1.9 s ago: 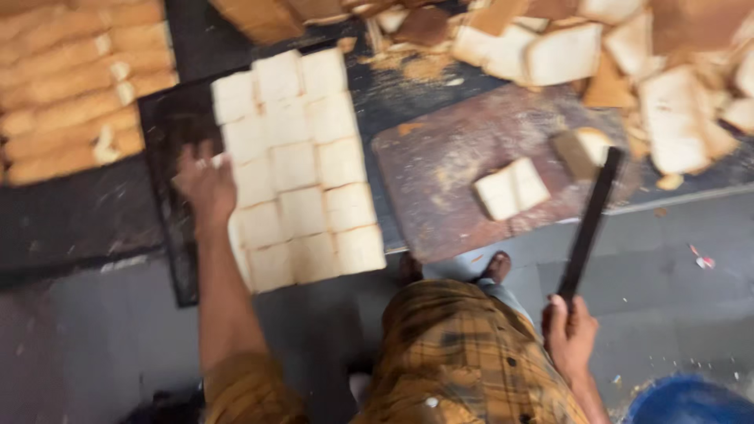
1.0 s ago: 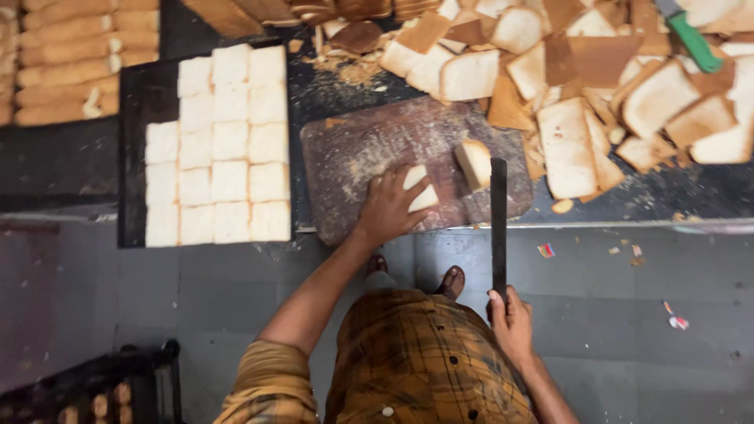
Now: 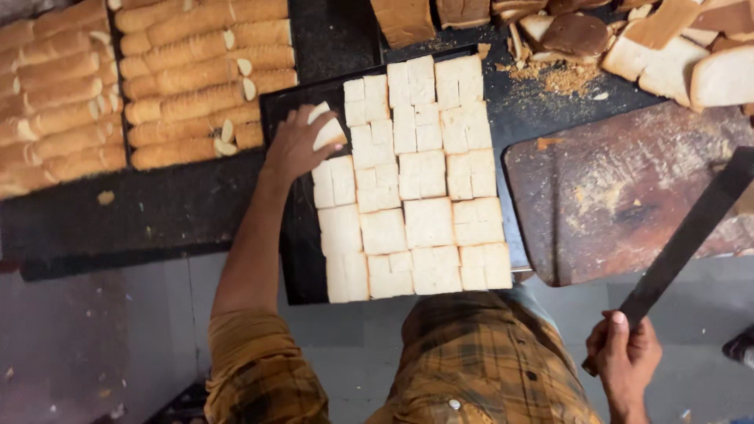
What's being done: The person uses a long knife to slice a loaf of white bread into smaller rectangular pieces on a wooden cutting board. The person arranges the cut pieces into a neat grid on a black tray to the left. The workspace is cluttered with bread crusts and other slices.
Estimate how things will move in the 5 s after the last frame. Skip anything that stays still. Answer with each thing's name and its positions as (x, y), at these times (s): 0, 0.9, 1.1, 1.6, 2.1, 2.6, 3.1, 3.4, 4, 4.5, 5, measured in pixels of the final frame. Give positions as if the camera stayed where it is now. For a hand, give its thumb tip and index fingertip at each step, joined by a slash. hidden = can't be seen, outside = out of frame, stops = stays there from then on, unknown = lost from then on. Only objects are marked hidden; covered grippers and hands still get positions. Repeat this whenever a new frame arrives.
long knife: (681, 245) (646, 245) (646, 252) (687, 257) outside (710, 219) (635, 184) (645, 218) (625, 204) (726, 312) (727, 232)
cut white bread block: (323, 127) (339, 129) (336, 129) (331, 134) stops
white bread block with crust edge: (750, 178) (750, 178) (750, 178) (750, 178) (750, 178) (690, 207) (653, 192) (660, 188) (661, 186) (690, 196) (684, 192)
left hand: (340, 145)/(333, 111) (349, 127)/(340, 111) (352, 118)/(335, 109) (352, 110)/(308, 91) (727, 227)/(702, 154) (668, 222)/(654, 165) (628, 186)/(607, 165) (632, 184)/(614, 161) (694, 194)/(695, 148) (691, 218)/(692, 161) (666, 215)/(650, 165)
right hand: (618, 312)/(608, 316) (586, 306)/(577, 310) (585, 313)/(577, 316) (630, 318)/(617, 322) outside/(751, 329) (721, 293)/(714, 296) (662, 242)/(657, 236) (677, 282)/(671, 274) (651, 255)/(648, 245) (749, 373)/(753, 376) (728, 301)/(723, 299)

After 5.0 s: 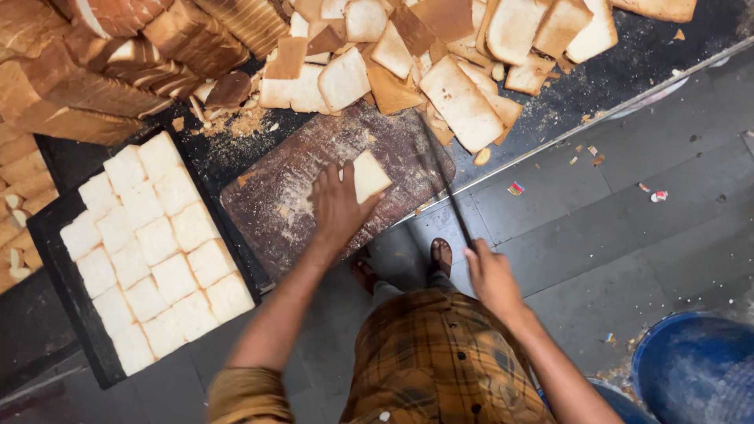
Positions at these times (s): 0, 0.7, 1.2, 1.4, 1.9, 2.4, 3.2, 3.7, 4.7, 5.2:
long knife: (448, 191) (357, 175) (360, 175) (367, 184) (429, 241) (487, 205) (339, 148) (338, 152) (354, 169) (352, 174)
white bread block with crust edge: (366, 177) (357, 169) (355, 166) (361, 166) (359, 163) (368, 170) (65, 250) (63, 204) (79, 207) (65, 208)
left hand: (383, 196)/(348, 161) (352, 175)/(336, 162) (356, 173)/(337, 159) (379, 160)/(352, 127) (379, 159)/(356, 123) (392, 188)/(377, 153) (112, 241)/(70, 227) (101, 212)/(81, 186) (114, 210)/(93, 180) (17, 219)/(42, 190)
right hand: (465, 252)/(470, 250) (401, 222)/(399, 209) (401, 220)/(399, 211) (400, 221)/(399, 215) (486, 300)/(483, 291) (505, 258)/(513, 265) (349, 210)/(353, 219) (340, 208)/(342, 225) (349, 208)/(356, 228) (348, 209)/(352, 225)

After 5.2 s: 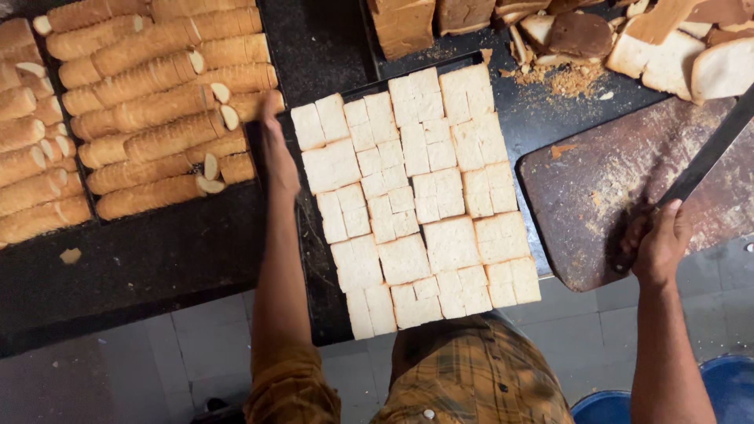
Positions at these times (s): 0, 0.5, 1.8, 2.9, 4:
long knife: (701, 165) (706, 136) outside outside outside
left hand: (267, 121)/(270, 88) (290, 123)/(284, 95) outside outside outside
right hand: (677, 199)/(659, 214) (662, 194)/(640, 204) outside/(745, 337) outside outside

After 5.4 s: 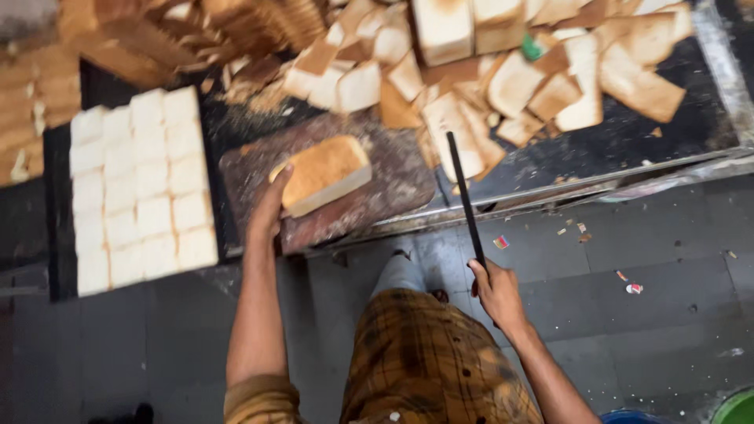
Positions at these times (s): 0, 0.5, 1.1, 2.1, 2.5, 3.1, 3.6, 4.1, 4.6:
long knife: (465, 203) (405, 194) (342, 169) (349, 187) (354, 201) (370, 228) (327, 169) (339, 185) (334, 187)
golden-topped bread loaf: (323, 174) (319, 176) (315, 182) (310, 184) (308, 183) (312, 188) (322, 183) stops
left hand: (288, 170)/(291, 169) (346, 173)/(324, 150) (333, 167)/(318, 155) (332, 171)/(316, 157) (330, 172)/(313, 157) (332, 175)/(317, 161) (324, 172)/(311, 167) stops
right hand: (472, 262)/(473, 277) (405, 250)/(407, 258) (369, 225)/(370, 221) (372, 239)/(377, 235) (373, 245)/(379, 242) (387, 275)/(392, 278) (354, 224)/(357, 221) (364, 243)/(367, 237) (361, 231)/(364, 232)

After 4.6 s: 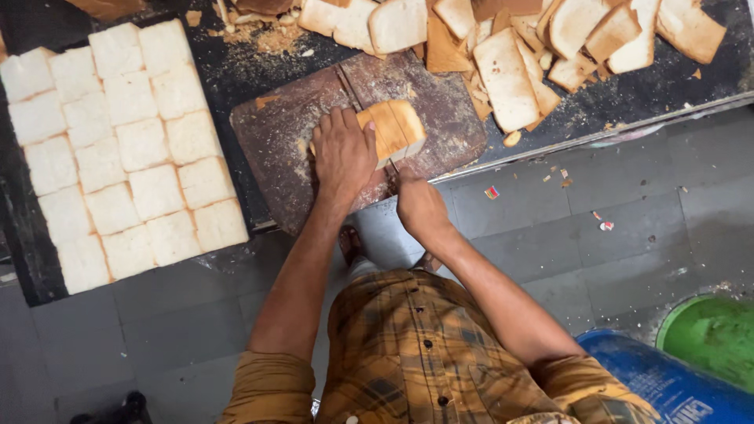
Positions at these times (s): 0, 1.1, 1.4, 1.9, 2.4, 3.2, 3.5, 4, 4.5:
long knife: (377, 141) (374, 110) (364, 127) (365, 135) (368, 149) (377, 134) (351, 126) (368, 159) (354, 147)
golden-topped bread loaf: (370, 137) (376, 141) (377, 140) (377, 139) (375, 137) (386, 137) stops
left hand: (374, 125)/(355, 122) (361, 127)/(345, 124) (358, 127)/(345, 125) (360, 129)/(344, 126) (359, 130)/(342, 125) (352, 128)/(335, 107) (345, 130)/(326, 107) stops
right hand: (413, 190)/(413, 191) (410, 184)/(410, 184) (396, 187)/(399, 182) (400, 195)/(400, 191) (395, 200)/(399, 200) (406, 198)/(411, 197) (391, 196)/(390, 192) (393, 220)/(401, 220) (389, 209)/(390, 204)

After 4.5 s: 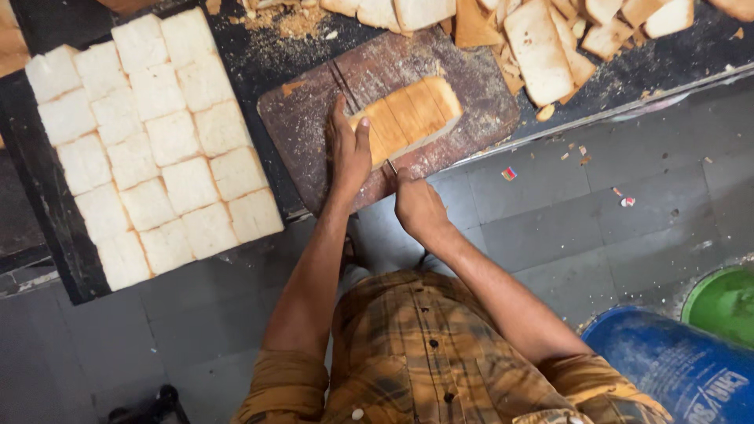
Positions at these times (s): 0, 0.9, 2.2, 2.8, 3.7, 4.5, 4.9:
long knife: (372, 135) (390, 129) (353, 131) (373, 177) (375, 175) (412, 217) (520, 222)
white bread end block: hidden hidden (354, 149) (350, 148) (359, 145) (368, 127) (385, 162)
left hand: (366, 123)/(341, 97) (368, 117)/(344, 93) (367, 185)/(319, 131) (354, 186)/(350, 162) (381, 143)/(376, 131) (387, 141)/(379, 130) (377, 195)/(395, 129)
right hand: (410, 195)/(410, 190) (420, 203)/(429, 206) (395, 197)/(401, 194) (410, 226)/(416, 224) (402, 208)/(408, 206) (443, 267)/(452, 251) (524, 283)/(528, 290)

